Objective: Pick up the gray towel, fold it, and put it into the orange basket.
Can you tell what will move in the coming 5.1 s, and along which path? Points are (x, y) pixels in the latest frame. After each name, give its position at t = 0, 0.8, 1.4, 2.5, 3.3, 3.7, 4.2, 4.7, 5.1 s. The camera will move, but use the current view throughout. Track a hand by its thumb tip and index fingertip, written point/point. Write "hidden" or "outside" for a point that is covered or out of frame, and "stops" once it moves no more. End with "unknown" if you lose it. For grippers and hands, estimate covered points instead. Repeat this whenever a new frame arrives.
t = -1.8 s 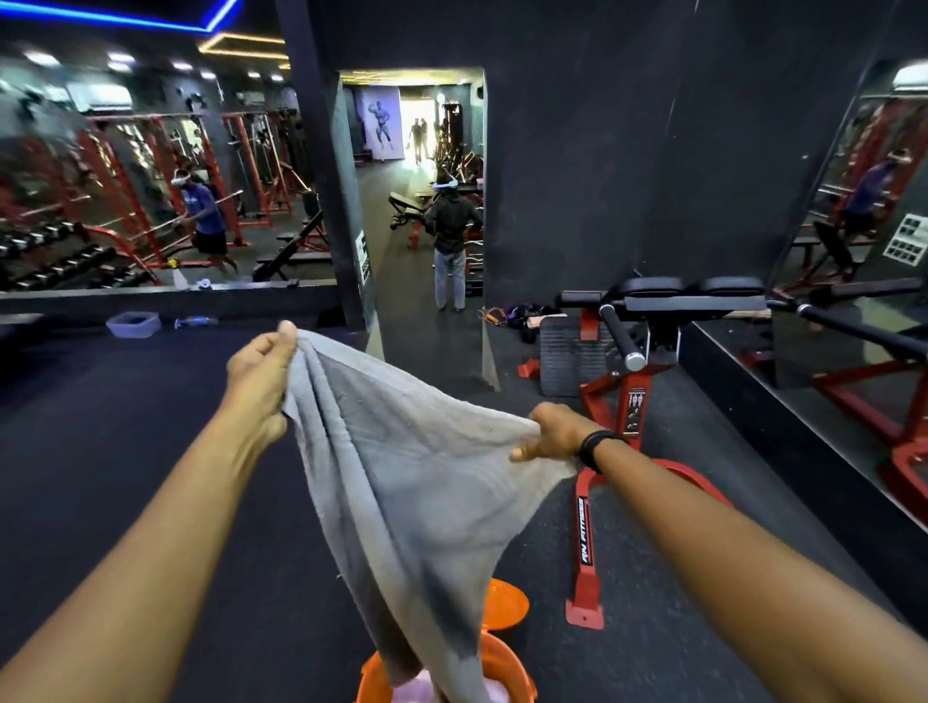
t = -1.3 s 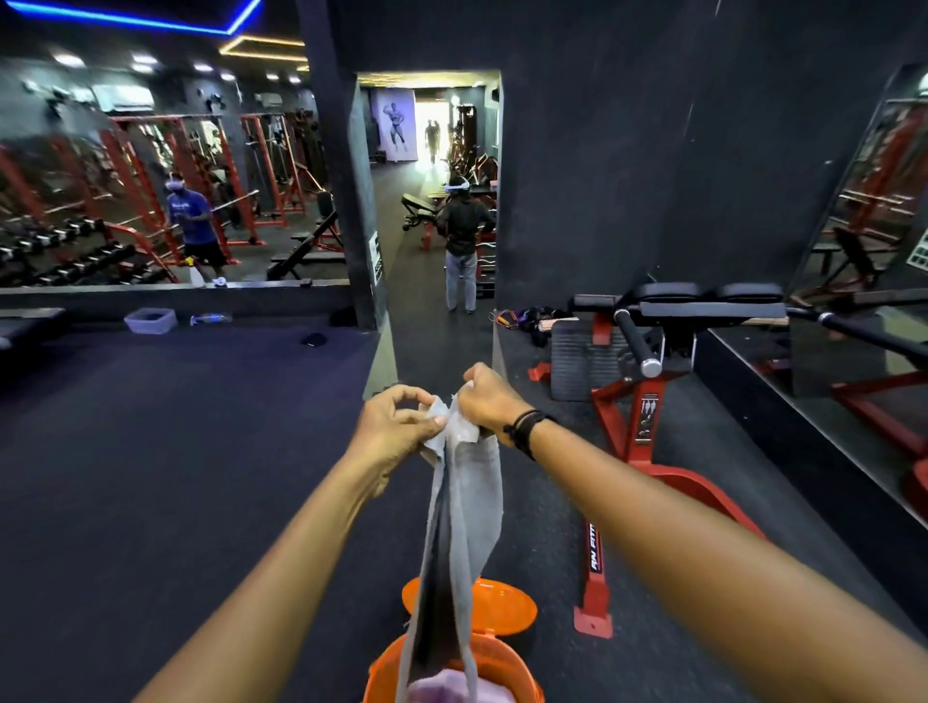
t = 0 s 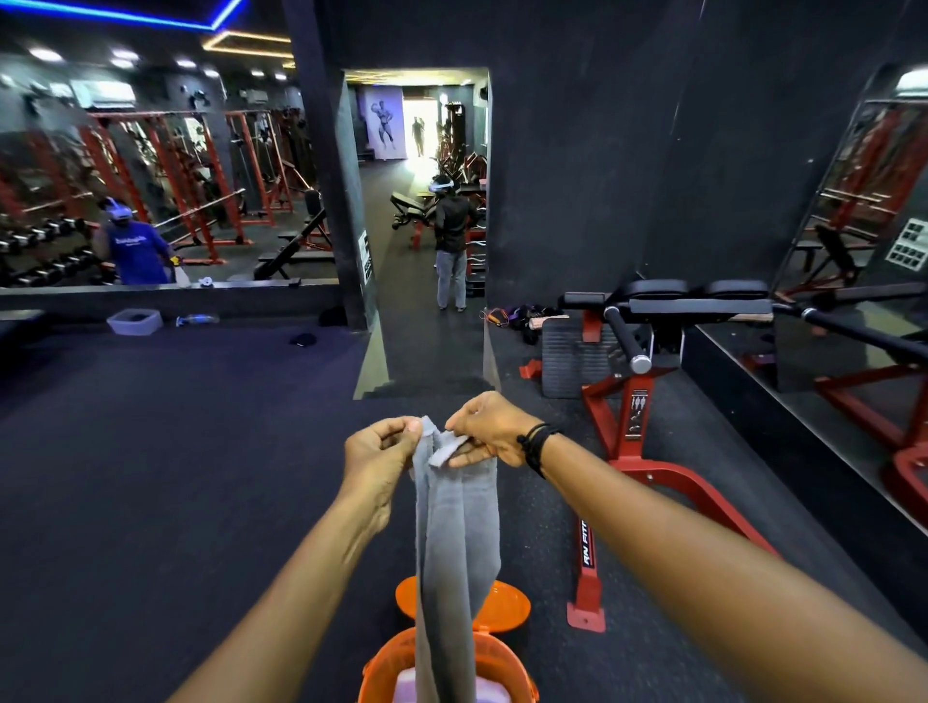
gray towel: (455, 551) (431, 531) (436, 531) (460, 532) (457, 516) (455, 510) (454, 512) (448, 533) (450, 522)
left hand: (419, 428)/(423, 424) (378, 412)/(377, 397) (323, 395)/(324, 399) (401, 464)/(395, 464) (379, 432)/(380, 431) (374, 428)/(356, 405) (383, 445)/(375, 415) (374, 445)/(379, 418) (372, 457)/(362, 454)
right hand: (451, 432)/(443, 434) (461, 512)/(499, 517) (489, 405)/(503, 383) (514, 445)/(509, 439) (520, 412)/(509, 409) (517, 397)/(508, 383) (519, 423)/(528, 370) (512, 431)/(522, 407) (519, 438)/(528, 427)

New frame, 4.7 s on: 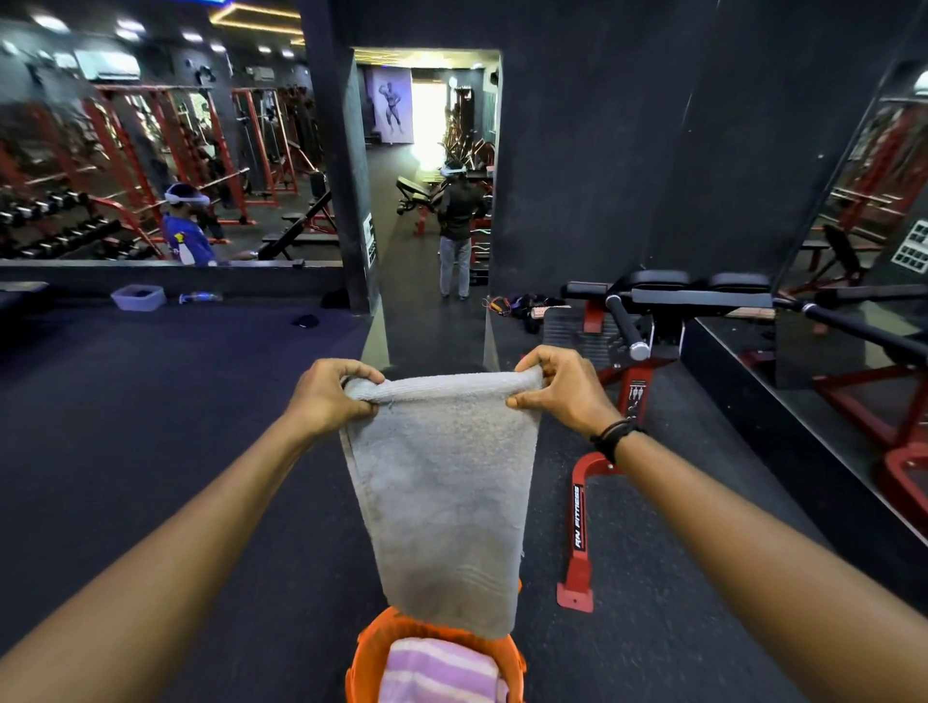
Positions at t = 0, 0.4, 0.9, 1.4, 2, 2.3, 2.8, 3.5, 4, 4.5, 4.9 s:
gray towel: (445, 497) (448, 487) (447, 459) (447, 461) (443, 438) (443, 436) (440, 421) (483, 516) (499, 637) (439, 686) (439, 686)
left hand: (376, 412)/(382, 386) (375, 423)/(365, 421) (391, 401)/(381, 419) (385, 447)/(370, 397) (379, 383)/(370, 376) (378, 390)/(330, 358) (371, 439)/(369, 409) (358, 505)/(352, 497) (375, 624)/(370, 612) (404, 660)/(401, 642) (430, 559)/(422, 539)
right hand: (510, 403)/(521, 381) (516, 411)/(526, 400) (518, 413)/(513, 418) (510, 429)/(526, 373) (517, 374)/(515, 361) (511, 393)/(528, 356) (511, 411)/(507, 386) (483, 488)/(503, 468) (491, 626)/(506, 609) (490, 669)/(497, 644) (504, 551)/(511, 527)

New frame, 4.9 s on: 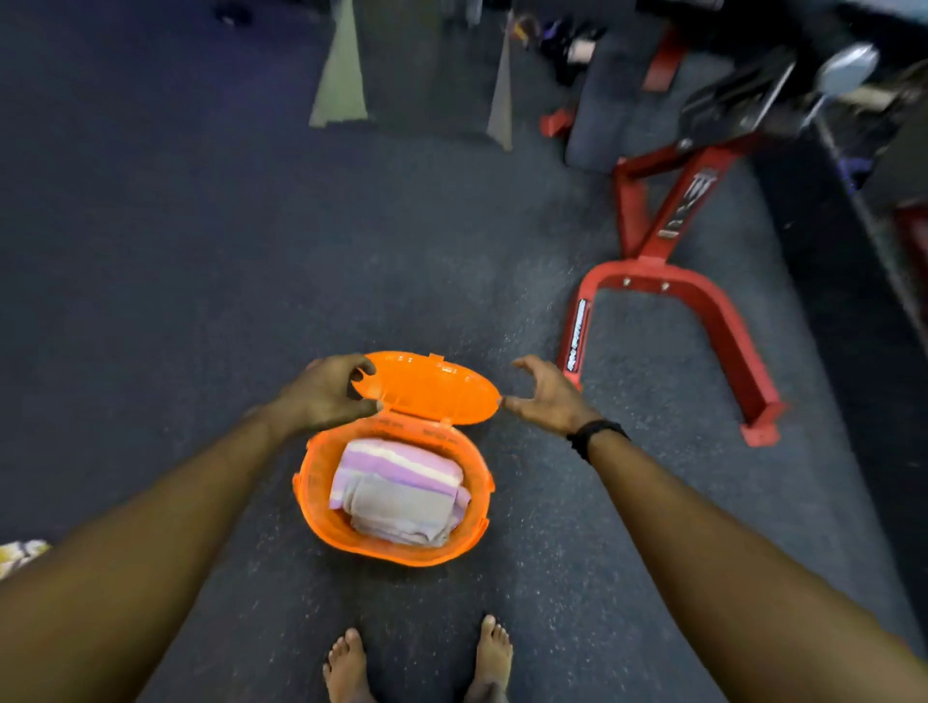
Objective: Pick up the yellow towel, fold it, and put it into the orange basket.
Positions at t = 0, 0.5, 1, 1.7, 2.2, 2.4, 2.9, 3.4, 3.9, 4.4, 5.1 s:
left hand: (381, 407)/(372, 374) outside unknown
right hand: (498, 403)/(512, 366) outside unknown

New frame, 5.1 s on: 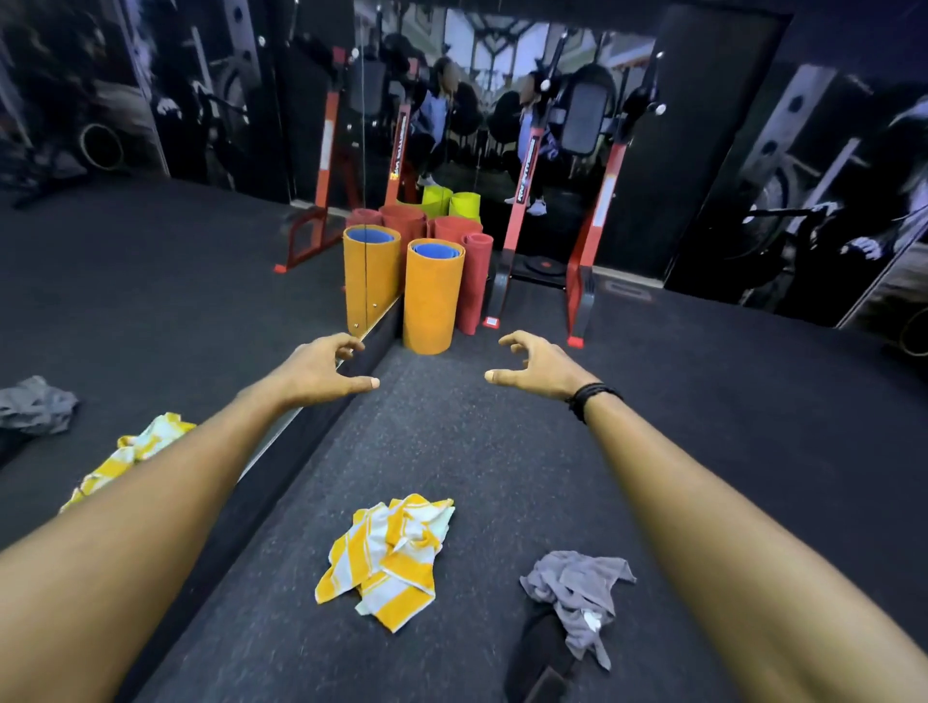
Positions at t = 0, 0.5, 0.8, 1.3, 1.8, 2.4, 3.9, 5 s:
yellow and white striped towel: (387, 557) (387, 557) (387, 557) (387, 557) (386, 545) (384, 427) (167, 470) hidden
left hand: (380, 385)/(364, 352) (373, 393)/(359, 383) (369, 438)/(358, 432) (368, 518)/(360, 513) (364, 538)/(358, 533) (365, 401)/(354, 396) outside unknown
right hand: (482, 376)/(497, 344) (432, 390)/(438, 378) (415, 444)/(420, 435) (399, 528)/(402, 521) (401, 540)/(399, 537) (393, 384)/(391, 384) outside unknown

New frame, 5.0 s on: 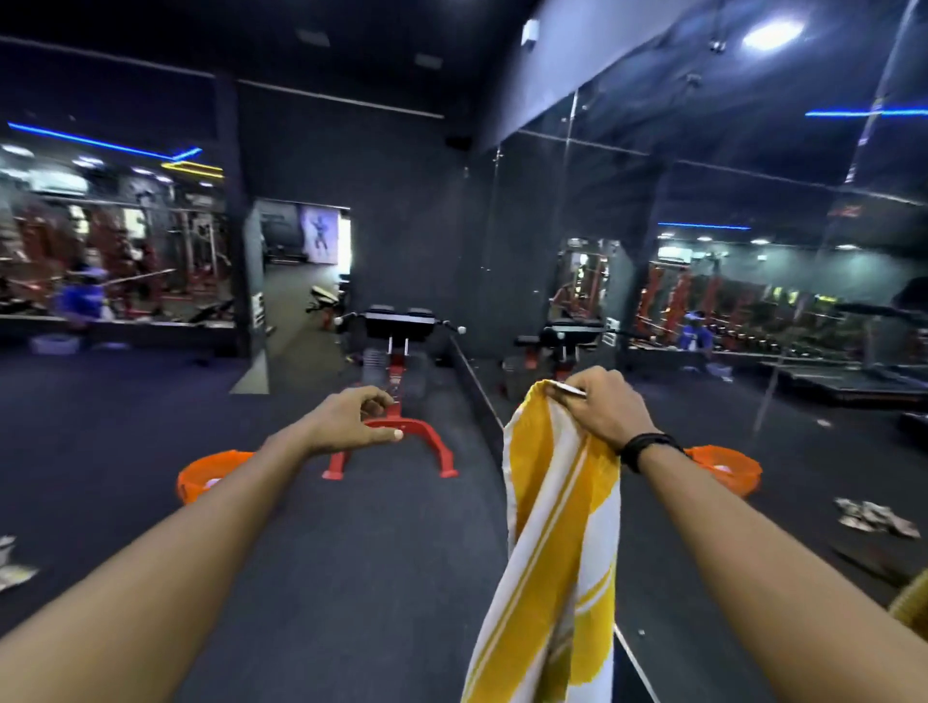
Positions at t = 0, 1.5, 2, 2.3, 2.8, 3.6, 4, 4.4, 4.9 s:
yellow and white striped towel: (555, 551) (281, 348) (242, 333) (229, 330) (219, 319) (208, 312) (205, 310) (204, 317) (209, 316)
left hand: (394, 437)/(386, 409) (225, 313)/(217, 307) (232, 287)/(229, 289) (216, 277)/(220, 279) (225, 281)/(222, 275) (210, 269)/(211, 270) (198, 259)/(199, 261) (199, 277)/(197, 277) (212, 279)/(211, 282)
right hand: (532, 384)/(560, 414) (269, 286)/(287, 295) (232, 284)/(250, 291) (238, 299)/(250, 300) (232, 291)/(242, 290) (217, 295)/(223, 295) (233, 305)/(237, 303) (221, 282)/(219, 278) (223, 284)/(216, 280)

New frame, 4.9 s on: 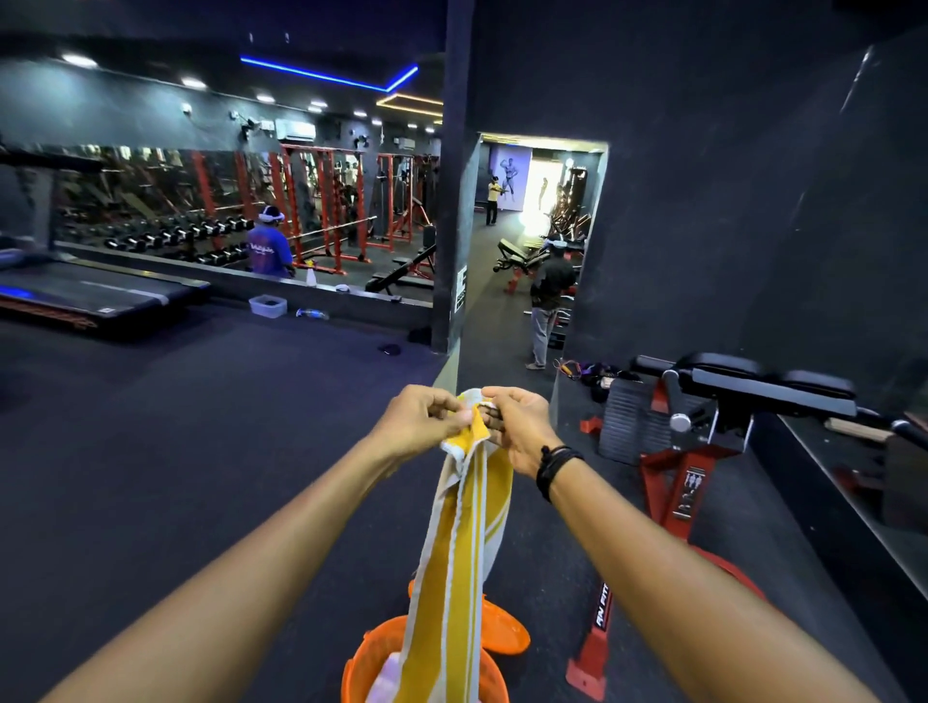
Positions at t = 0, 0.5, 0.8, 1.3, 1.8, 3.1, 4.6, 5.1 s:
yellow and white striped towel: (455, 551) (456, 554) (442, 514) (452, 536) (469, 547) (511, 523) (468, 600) (395, 507)
left hand: (477, 414)/(471, 420) (451, 422)/(455, 429) (422, 392)/(423, 404) (353, 408)/(358, 411) (386, 426)/(387, 432) (435, 339)/(432, 359) (453, 468)/(444, 472) (429, 354)/(426, 361)
right hand: (497, 407)/(481, 396) (476, 409)/(477, 431) (518, 501)/(546, 484) (538, 422)/(572, 428) (569, 414)/(593, 425) (627, 356)/(621, 355) (593, 465)/(579, 504) (500, 500)/(488, 495)

